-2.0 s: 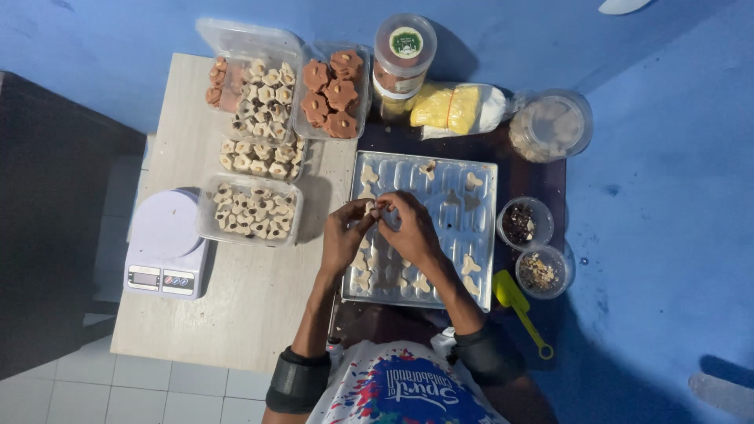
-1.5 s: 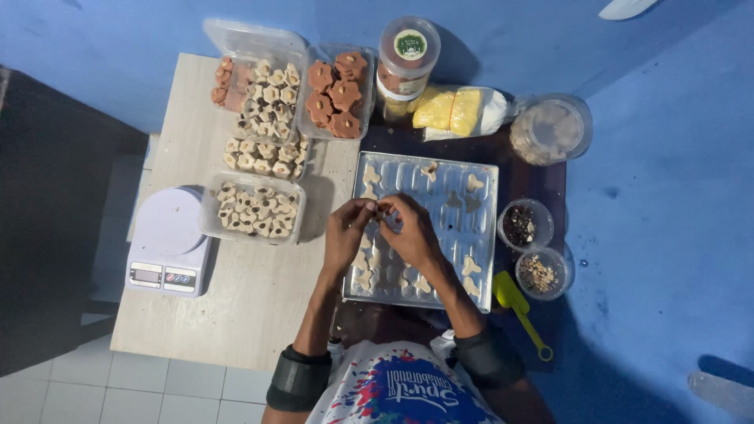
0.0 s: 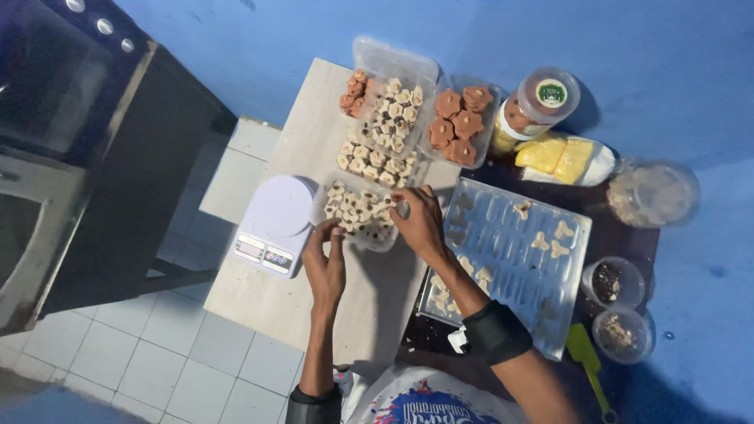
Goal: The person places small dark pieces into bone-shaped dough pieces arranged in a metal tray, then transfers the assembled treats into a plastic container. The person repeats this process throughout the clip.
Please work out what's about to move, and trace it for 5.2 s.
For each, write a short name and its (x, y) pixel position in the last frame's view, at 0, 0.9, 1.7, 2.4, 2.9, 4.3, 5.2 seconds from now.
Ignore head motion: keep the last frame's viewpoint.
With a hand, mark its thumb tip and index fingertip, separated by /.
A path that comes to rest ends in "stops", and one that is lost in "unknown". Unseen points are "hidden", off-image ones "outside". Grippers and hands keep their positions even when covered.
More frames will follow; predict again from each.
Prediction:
three-lobed dough piece with dark chip: (386, 203) (381, 230) hidden hidden hidden hidden hidden
left hand: (336, 229)/(338, 222) (374, 231)/(377, 226) (498, 261)/(501, 247) (490, 266)/(486, 238) (485, 265)/(481, 238) (485, 273)/(479, 244) (489, 270)/(479, 242)
right hand: (392, 209)/(395, 196) (438, 222)/(443, 212) (637, 288)/(643, 281) (621, 276)/(633, 270) (615, 274)/(624, 268) (624, 269)/(628, 265) (624, 271)/(627, 267)

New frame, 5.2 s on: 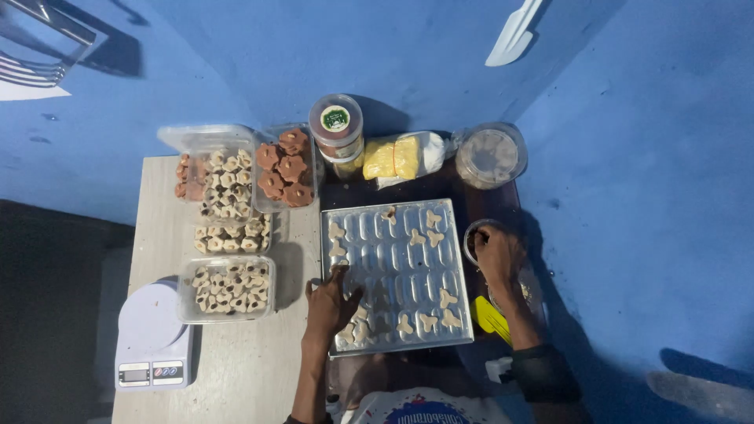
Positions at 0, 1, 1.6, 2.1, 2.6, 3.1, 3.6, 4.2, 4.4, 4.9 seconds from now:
small dark chocolate chip: hidden (447, 234) (422, 260) (421, 261) (417, 265) (422, 272) (418, 265) stops
right hand: (478, 234)/(480, 228) (448, 238)/(448, 234) (427, 262)/(424, 259) (423, 261)/(423, 268) (423, 266)/(416, 262) (422, 279)/(419, 271) (423, 272)/(418, 262) (418, 281)/(416, 272) (420, 277)/(415, 268) (422, 274)/(416, 265)

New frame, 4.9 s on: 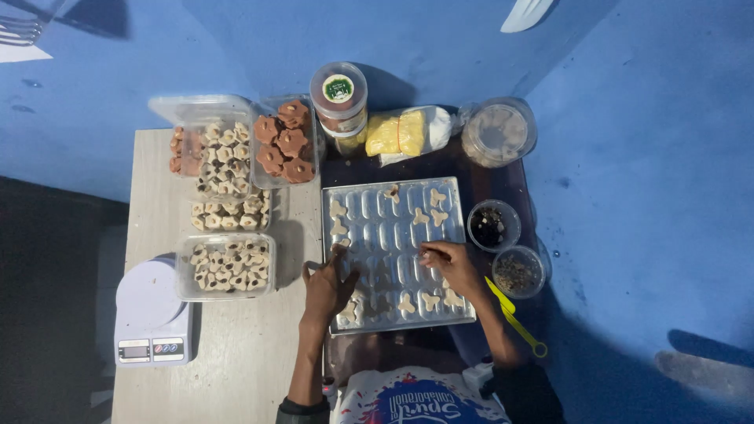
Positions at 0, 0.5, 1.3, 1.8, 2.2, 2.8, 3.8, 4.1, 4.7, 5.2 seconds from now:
left hand: (357, 271)/(339, 244) (356, 273)/(340, 246) (355, 273)/(341, 248) (348, 271)/(340, 247) (346, 271)/(341, 247) (354, 269)/(345, 246) (365, 280)/(357, 253) stops
right hand: (427, 253)/(420, 245) (422, 264)/(419, 255) (422, 257)/(416, 247) (424, 255)/(417, 247) (414, 265)/(411, 257) (416, 264)/(409, 255) (383, 287)/(379, 279) (389, 290)/(384, 282) (386, 286)/(385, 279) (384, 285)/(384, 279)

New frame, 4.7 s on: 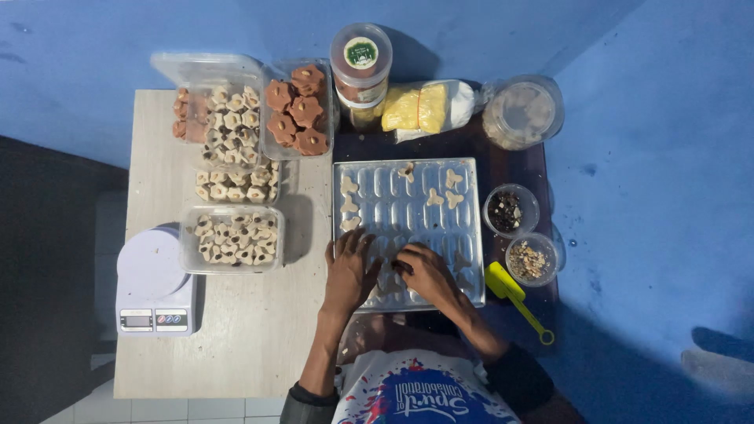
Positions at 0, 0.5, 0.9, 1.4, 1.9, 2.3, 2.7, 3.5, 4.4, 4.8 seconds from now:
three-lobed dough piece: hidden hidden hidden hidden hidden hidden (391, 248) (280, 238) hidden hidden
left hand: (379, 260)/(371, 234) (379, 260)/(371, 234) (379, 260)/(370, 234) (378, 261)/(370, 234) (384, 263)/(378, 236) (385, 262)/(378, 237) (384, 258)/(381, 233) (278, 246)/(271, 235) (218, 236)/(208, 235) (264, 223)/(255, 215)
right hand: (398, 268)/(397, 261) (396, 267)/(397, 261) (396, 271)/(396, 260) (399, 277)/(395, 265) (402, 276)/(400, 259) (404, 270)/(405, 256) (399, 256)/(397, 246) (312, 233)/(308, 216) (334, 233)/(327, 231) (381, 199)/(375, 193)

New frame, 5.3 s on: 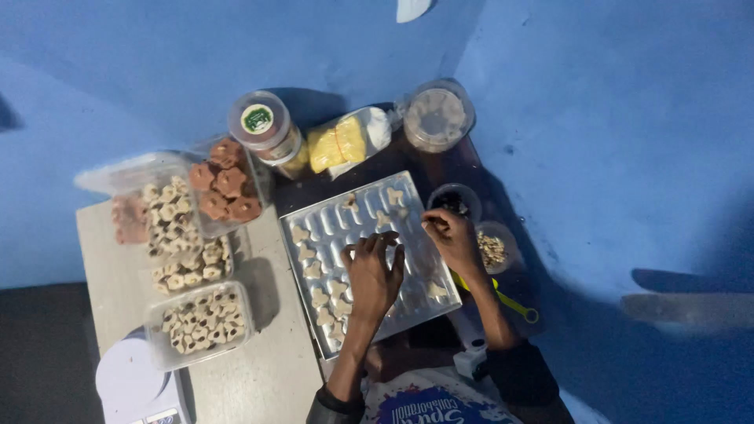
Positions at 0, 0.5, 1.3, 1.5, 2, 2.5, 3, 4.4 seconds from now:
left hand: (400, 247)/(396, 236) (409, 232)/(404, 220) (397, 241)/(395, 229) (397, 241)/(395, 230) (396, 243)/(394, 232) (398, 248)/(395, 234) (396, 249)/(392, 235) (399, 254)/(396, 238)
right hand: (423, 225)/(423, 218) (438, 212)/(441, 200) (439, 207)/(448, 191) (438, 206)/(444, 192) (438, 210)/(442, 196) (450, 205)/(449, 195) (448, 210)/(445, 204) (446, 206)/(447, 195)

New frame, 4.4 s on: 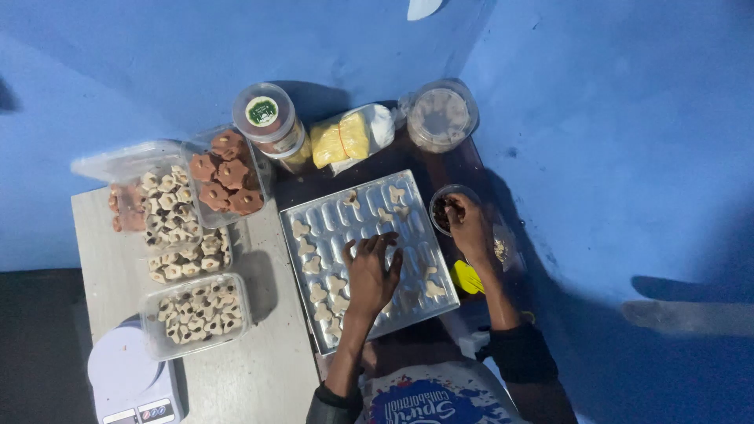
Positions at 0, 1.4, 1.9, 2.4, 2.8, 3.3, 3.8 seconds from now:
small dark chocolate chip: hidden (405, 216) hidden hidden hidden hidden (382, 218)
left hand: (399, 252)/(396, 236) (331, 249)/(324, 235) (335, 253)/(329, 238) (354, 248)/(349, 233) (358, 248)/(353, 234) stops
right hand: (447, 207)/(449, 197) (410, 223)/(405, 213) (378, 224)/(376, 218) (381, 222)/(382, 214) (380, 221)/(380, 215) (383, 221)/(382, 211) (390, 228)/(389, 212)

